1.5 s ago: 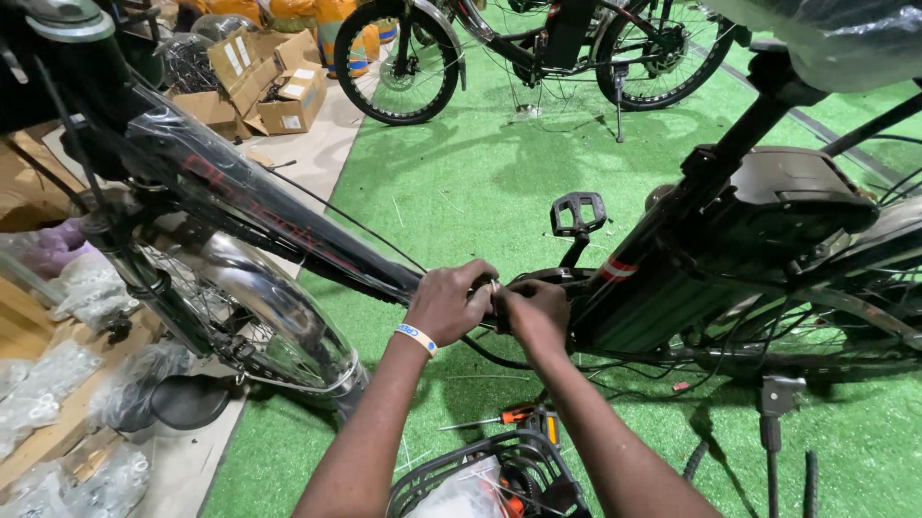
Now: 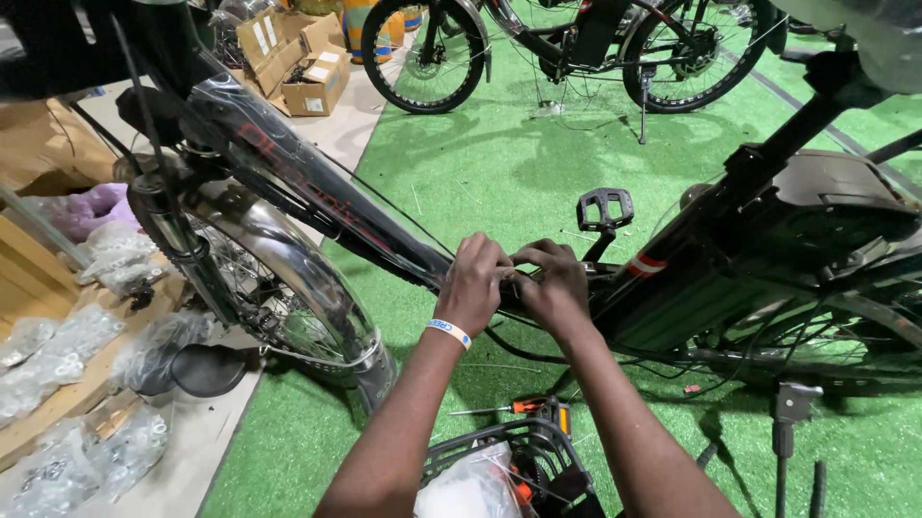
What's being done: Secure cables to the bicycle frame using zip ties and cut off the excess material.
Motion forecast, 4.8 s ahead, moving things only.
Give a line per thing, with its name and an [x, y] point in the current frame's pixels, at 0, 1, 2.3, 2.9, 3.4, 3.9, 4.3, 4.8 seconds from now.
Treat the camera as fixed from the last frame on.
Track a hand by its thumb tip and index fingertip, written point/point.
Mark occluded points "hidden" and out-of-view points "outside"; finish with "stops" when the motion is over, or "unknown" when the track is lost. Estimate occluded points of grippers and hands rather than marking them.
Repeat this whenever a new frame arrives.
white zip tie: [511, 269] [524, 263] [518, 288] [514, 280] [511, 272] [511, 268] [518, 256] [516, 246]
left hand: [506, 265]/[501, 265] [484, 280]/[492, 272] [491, 303]/[492, 277] [491, 298]/[493, 277] [492, 297]/[494, 280] [497, 297]/[497, 282] [510, 273]/[504, 281] [507, 274]/[506, 274]
right hand: [515, 277]/[512, 265] [532, 296]/[523, 275] [531, 278]/[520, 270] [522, 265]/[517, 266] [532, 283]/[513, 280] [511, 270]/[513, 263] [513, 264]/[512, 256] [515, 248]/[512, 243]

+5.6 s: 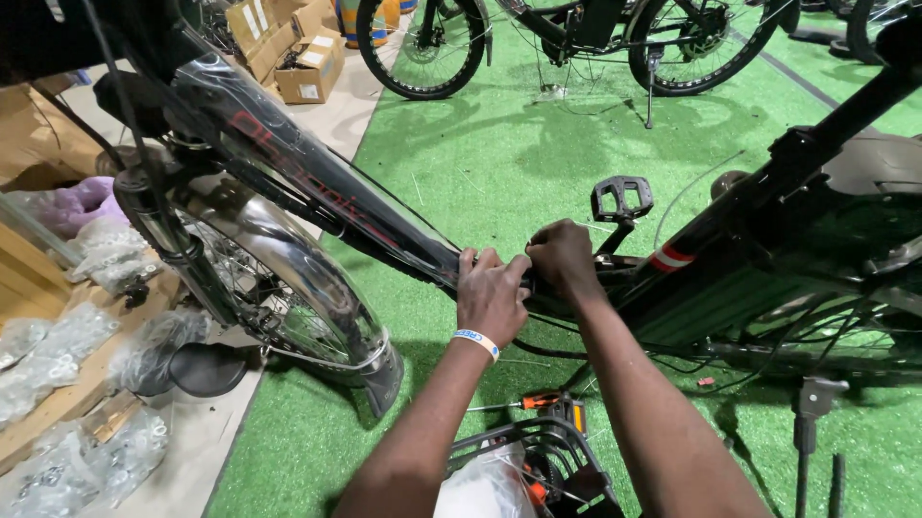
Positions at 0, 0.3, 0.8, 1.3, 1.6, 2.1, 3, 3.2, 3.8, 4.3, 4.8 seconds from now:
white zip tie: hidden hidden hidden hidden [557, 366] [591, 342] hidden hidden [712, 303] hidden hidden
left hand: [521, 292]/[524, 267] [523, 293]/[524, 269] [517, 312]/[534, 276] [534, 363]/[535, 328] [537, 334]/[535, 316] [568, 308]/[591, 257] [612, 287]/[616, 263] [608, 295]/[612, 262] [605, 287]/[606, 265] [627, 287]/[613, 273] [623, 289]/[613, 266]
right hand: [532, 251]/[528, 245] [539, 250]/[536, 249] [551, 298]/[558, 289] [524, 473]/[532, 464] [582, 381]/[591, 371] [615, 320]/[592, 324] [629, 282]/[620, 288] [615, 283]/[615, 305] [663, 308]/[665, 313] [694, 320]/[687, 324] [648, 336]/[645, 333]

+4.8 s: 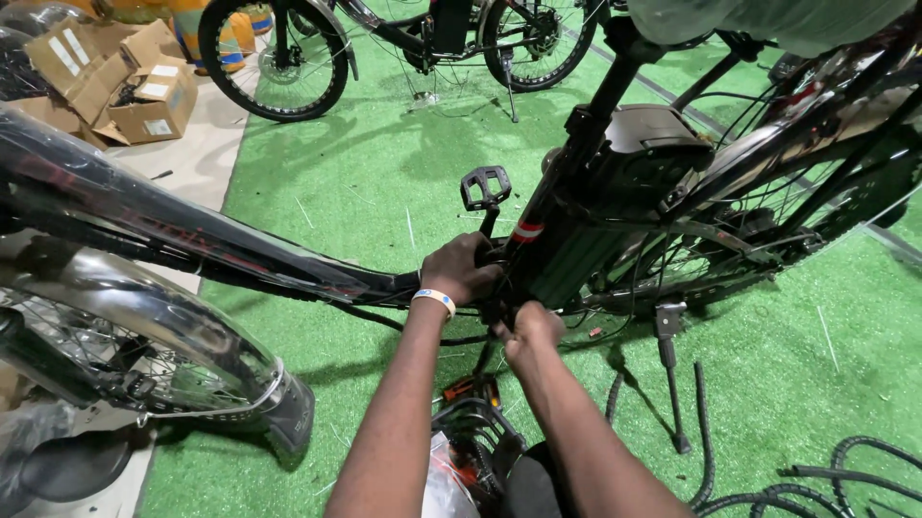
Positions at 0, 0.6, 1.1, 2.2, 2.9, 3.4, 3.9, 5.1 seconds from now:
left hand: [496, 273]/[486, 254] [495, 276]/[483, 253] [489, 272]/[483, 238] [504, 250]/[499, 242] [491, 254]/[505, 237] [497, 255]/[510, 238] [493, 258]/[516, 239] [500, 255]/[517, 243]
right hand: [527, 311]/[527, 309] [506, 307]/[515, 307] [493, 280]/[494, 275] [520, 272]/[527, 280] [518, 242]/[523, 248] [498, 246]/[515, 248] [496, 261]/[523, 271] [500, 244]/[514, 249]

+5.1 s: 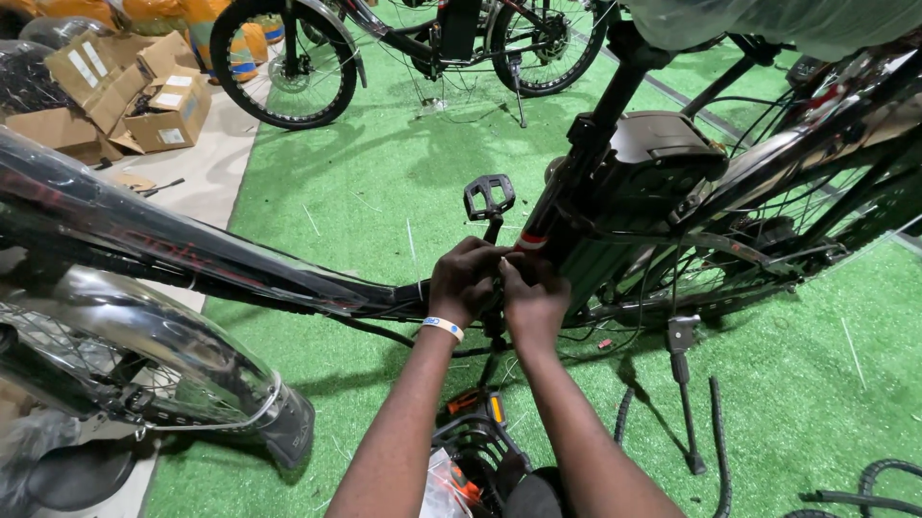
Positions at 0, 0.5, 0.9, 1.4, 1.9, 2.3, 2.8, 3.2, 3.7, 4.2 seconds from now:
white zip tie: [506, 259] [507, 266] [501, 260] [493, 252] [494, 266] [495, 276] hidden hidden hidden hidden
left hand: [495, 267]/[512, 254] [498, 264]/[502, 256] [501, 253]/[506, 253] [496, 262]/[499, 247] [485, 286]/[484, 259] [477, 294]/[481, 263] [483, 287]/[486, 262] stops
right hand: [494, 257]/[509, 262] [502, 265]/[524, 269] [502, 269]/[520, 272] [500, 269]/[501, 250] [501, 282]/[482, 248] [510, 274]/[477, 244] [502, 278]/[482, 241] [509, 272]/[505, 256] [508, 264]/[479, 241] [527, 303]/[540, 280]

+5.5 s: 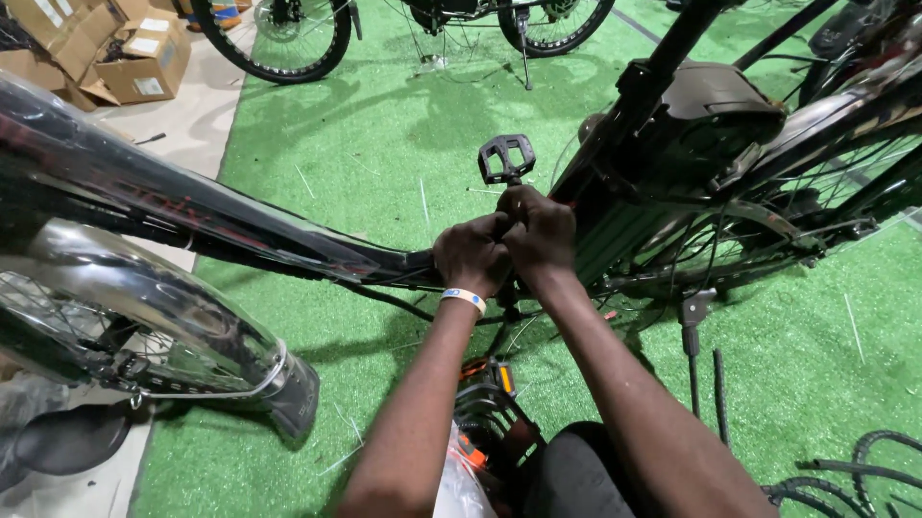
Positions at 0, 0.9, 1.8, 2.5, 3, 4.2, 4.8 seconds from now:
red-handled scissors: hidden hidden [464, 346] [440, 303] [485, 266] [456, 255] [485, 249]
left hand: [500, 243]/[504, 235] [451, 287]/[466, 278] [426, 306]/[426, 301] [376, 265]/[362, 269] [485, 266]/[474, 257] [453, 266]/[457, 252] [487, 261]/[499, 255]
right hand: [517, 225]/[500, 206] outside/[490, 497] [471, 351]/[485, 311] [475, 344]/[488, 327] [525, 279]/[541, 273] [470, 246]/[499, 259] [510, 277]/[543, 269]

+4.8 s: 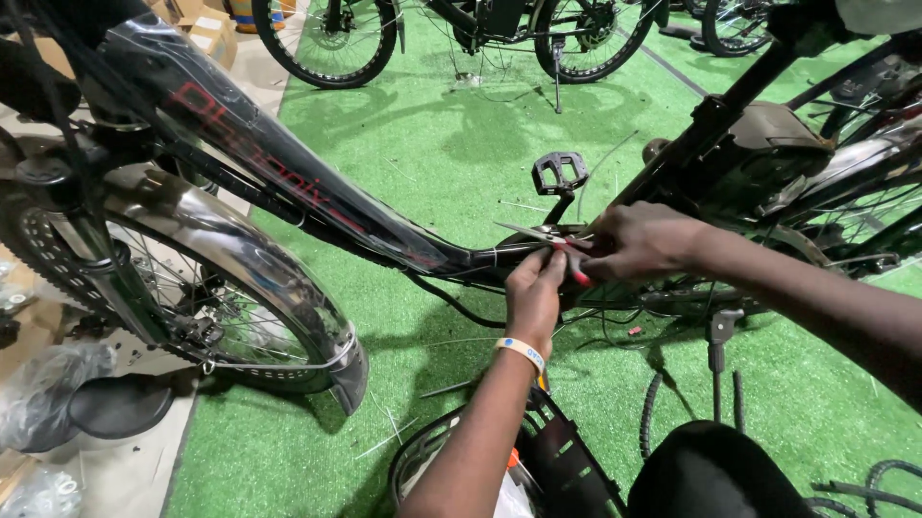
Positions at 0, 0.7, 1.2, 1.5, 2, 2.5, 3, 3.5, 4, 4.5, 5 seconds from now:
red-handled scissors: [556, 242] [612, 292] [588, 274] [590, 273] [570, 362] [582, 449] [613, 458] [567, 500] [597, 477] [561, 485] [560, 484]
left hand: [557, 252]/[566, 249] [620, 313]/[617, 301] [589, 293]/[594, 282] [595, 292]/[597, 281] [572, 360]/[573, 373] [500, 319]/[477, 296] [440, 313]/[412, 301] [490, 306]/[491, 292] [559, 426]/[561, 421] [538, 427]/[539, 423] [554, 385]/[552, 374]
right hand: [582, 266]/[607, 263] [630, 343]/[671, 334] [601, 321]/[631, 325] [603, 319]/[633, 326] [592, 401]/[608, 406] [617, 495]/[629, 483] [620, 489]/[648, 454] [601, 499]/[603, 482] [635, 468]/[635, 454] [572, 499]/[582, 485] [567, 349]/[560, 346]

